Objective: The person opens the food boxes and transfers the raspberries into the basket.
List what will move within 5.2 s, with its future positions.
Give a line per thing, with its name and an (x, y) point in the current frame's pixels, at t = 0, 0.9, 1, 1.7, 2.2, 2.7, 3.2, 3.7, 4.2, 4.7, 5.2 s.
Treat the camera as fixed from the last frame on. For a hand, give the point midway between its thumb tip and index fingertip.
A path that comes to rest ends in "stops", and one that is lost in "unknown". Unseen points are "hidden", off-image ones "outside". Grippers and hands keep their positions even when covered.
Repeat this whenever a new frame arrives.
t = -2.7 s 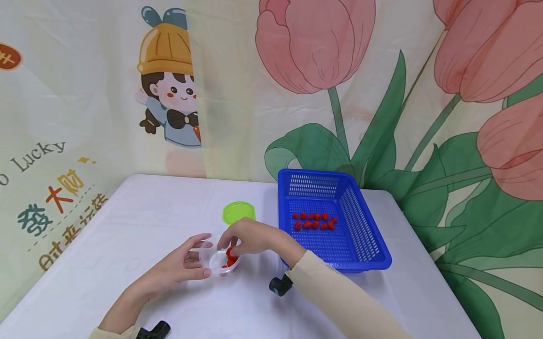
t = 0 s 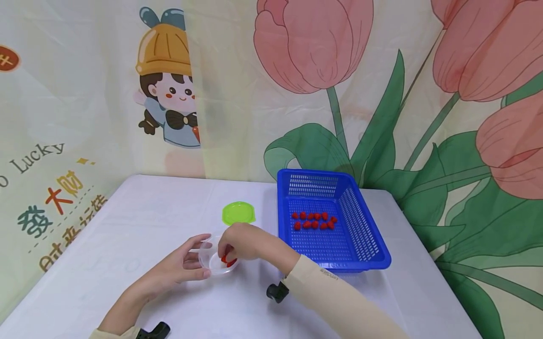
red raspberry: (224, 259) (277, 216) (288, 210) (326, 212) (333, 219) (336, 221) (338, 226) (344, 228) stops
right hand: (212, 258) (262, 217) (274, 211) (312, 209) (319, 217) (321, 220) (323, 222) (319, 211) (279, 205) (237, 217) (222, 233)

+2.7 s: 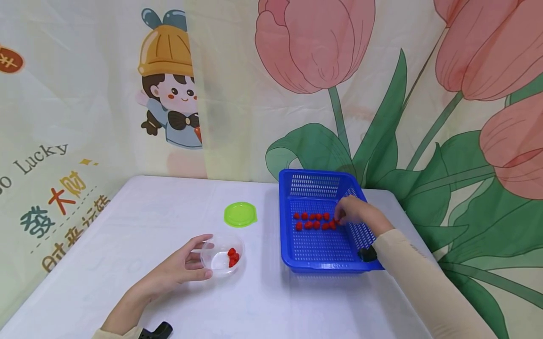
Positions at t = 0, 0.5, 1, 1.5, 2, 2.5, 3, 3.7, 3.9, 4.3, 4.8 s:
red raspberry: (338, 221) (340, 227) (346, 229) stops
right hand: (323, 220) (325, 223) (321, 211) (280, 205) (239, 218) (224, 233) (218, 241) (216, 250) stops

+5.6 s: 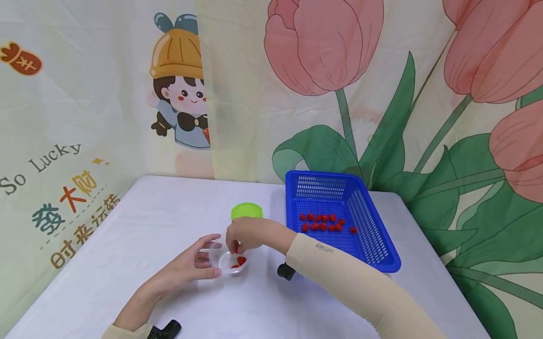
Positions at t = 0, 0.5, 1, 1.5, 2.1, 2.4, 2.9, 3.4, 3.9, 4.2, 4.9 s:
red raspberry: (236, 248) (242, 239) (285, 215) (308, 212) (307, 228) (308, 233) (309, 237) stops
right hand: (223, 252) (228, 241) (268, 217) (293, 211) (293, 226) (293, 231) (293, 235) (294, 233) (281, 219) (259, 222) (224, 242)

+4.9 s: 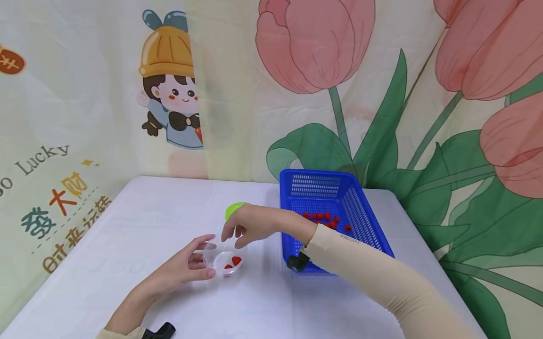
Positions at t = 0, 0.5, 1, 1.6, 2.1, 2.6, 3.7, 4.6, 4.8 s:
red raspberry: (228, 266) (228, 266) (228, 266) (227, 266) (226, 263) (237, 249) (308, 207) (315, 222) (314, 225)
right hand: (218, 243) (214, 256) (211, 265) (213, 267) (214, 266) (225, 251) (293, 207) (302, 220) (301, 224)

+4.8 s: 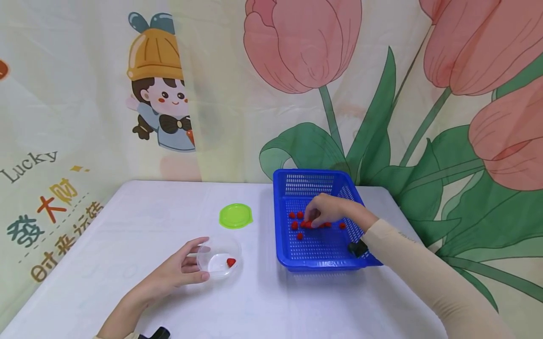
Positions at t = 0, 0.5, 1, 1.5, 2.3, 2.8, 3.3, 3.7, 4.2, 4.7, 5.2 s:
red raspberry: (307, 224) (311, 232) (311, 235) stops
right hand: (295, 223) (296, 231) (296, 234) (297, 224) (262, 225) (230, 236) (217, 247) (212, 255) (212, 257) (213, 262) (213, 263)

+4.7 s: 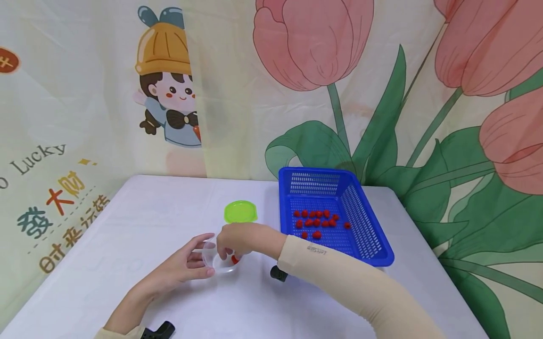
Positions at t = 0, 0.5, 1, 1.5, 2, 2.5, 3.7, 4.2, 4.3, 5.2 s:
red raspberry: (235, 259) (234, 259) (233, 250) (257, 226) (305, 208) (325, 215) (329, 227) (328, 232) stops
right hand: (218, 259) (218, 260) (219, 250) (243, 228) (290, 207) (309, 214) (314, 223) (312, 229) stops

